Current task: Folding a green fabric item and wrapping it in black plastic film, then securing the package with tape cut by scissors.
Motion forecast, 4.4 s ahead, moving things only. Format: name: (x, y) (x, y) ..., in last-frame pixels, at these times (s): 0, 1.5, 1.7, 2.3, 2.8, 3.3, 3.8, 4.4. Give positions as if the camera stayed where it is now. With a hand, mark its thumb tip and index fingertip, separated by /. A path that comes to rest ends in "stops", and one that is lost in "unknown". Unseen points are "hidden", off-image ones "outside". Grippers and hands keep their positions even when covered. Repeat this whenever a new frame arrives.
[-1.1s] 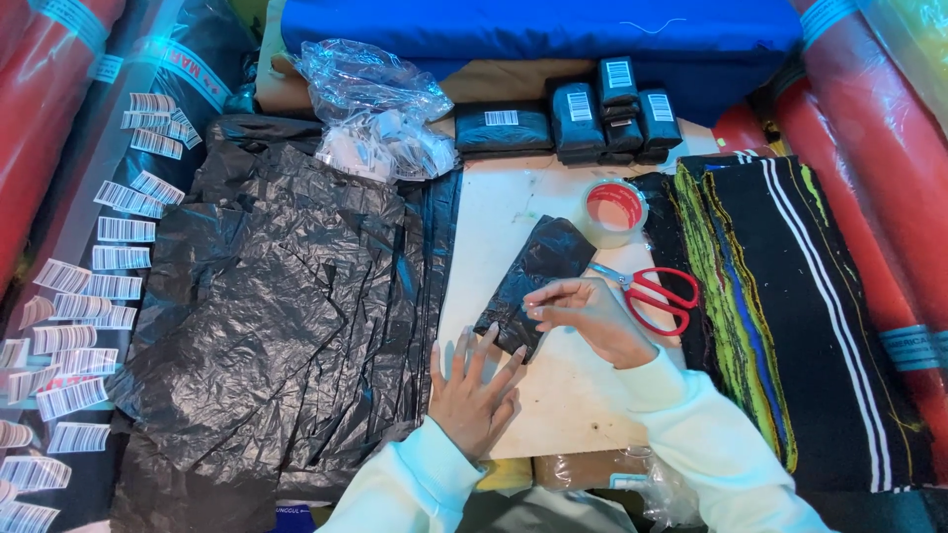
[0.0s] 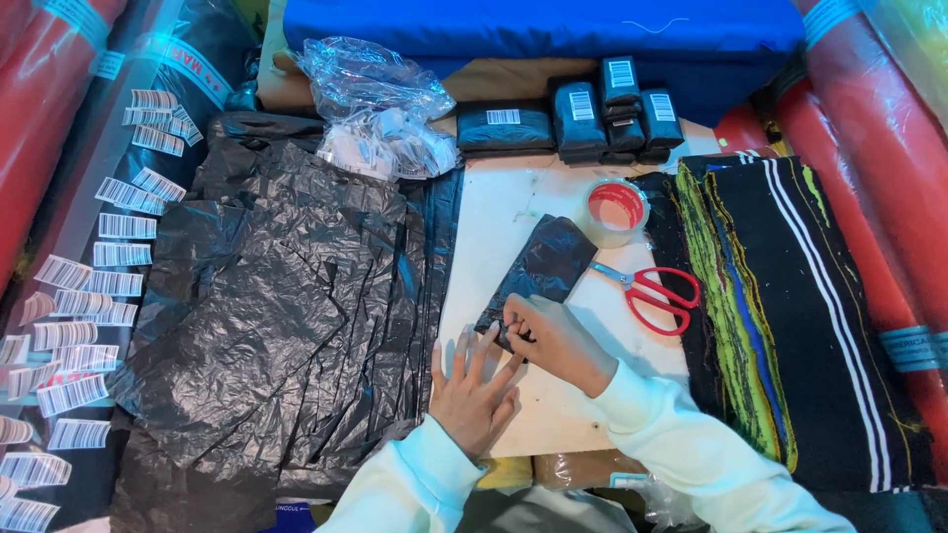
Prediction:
black plastic-wrapped package: (538, 281) (538, 281) (538, 281) (538, 281) (538, 281) (536, 291) (517, 282) (523, 324)
left hand: (515, 390)/(523, 349) (517, 390)/(528, 347) (516, 391)/(528, 349) (517, 389)/(527, 345) (518, 388)/(527, 346) (486, 351)/(480, 334) (504, 287)/(460, 256) (508, 283)/(498, 317)
right hand: (505, 335)/(509, 328) (509, 323)/(510, 325) (509, 330)/(512, 331) (508, 323)/(510, 323) (512, 323)/(511, 322) (552, 325)/(564, 300) (536, 332)/(557, 259) (552, 298)/(548, 299)

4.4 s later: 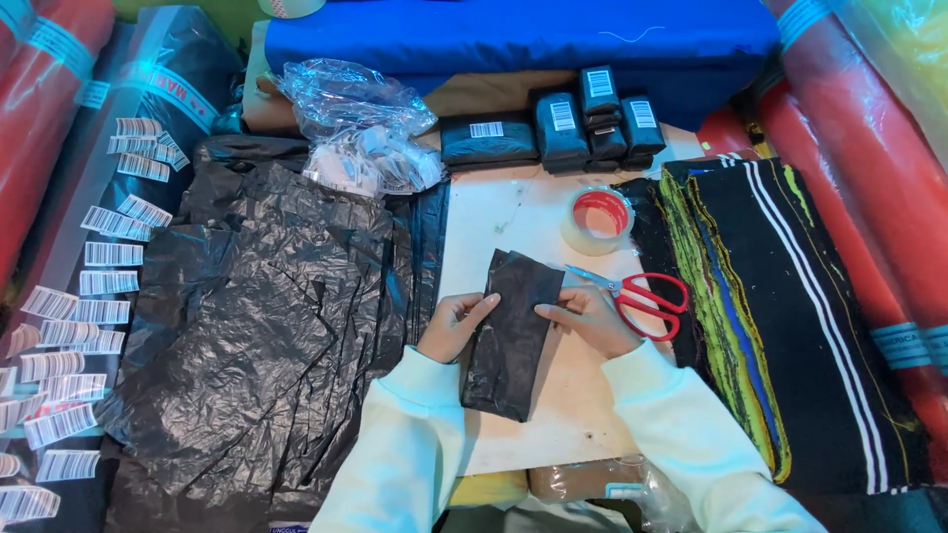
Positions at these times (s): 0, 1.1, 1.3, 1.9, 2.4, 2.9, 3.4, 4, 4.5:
black plastic-wrapped package: (512, 335) (518, 351) (521, 347) (523, 356) (527, 356) (523, 359) (548, 287) stops
left hand: (495, 294)/(487, 328) (497, 308)/(484, 328) (498, 303)/(498, 322) (515, 317)/(518, 334) (505, 302)/(489, 340) (511, 307)/(513, 318) (497, 296)/(502, 280) (489, 306)/(490, 283) (487, 311)/(495, 286)
right hand: (540, 307)/(537, 308) (527, 312)/(526, 321) (549, 310)/(546, 322) (526, 314)/(518, 297) (529, 308)/(521, 295) (531, 306)/(526, 298) (581, 261)/(582, 259) (589, 266)/(591, 261) (580, 262)/(585, 255)

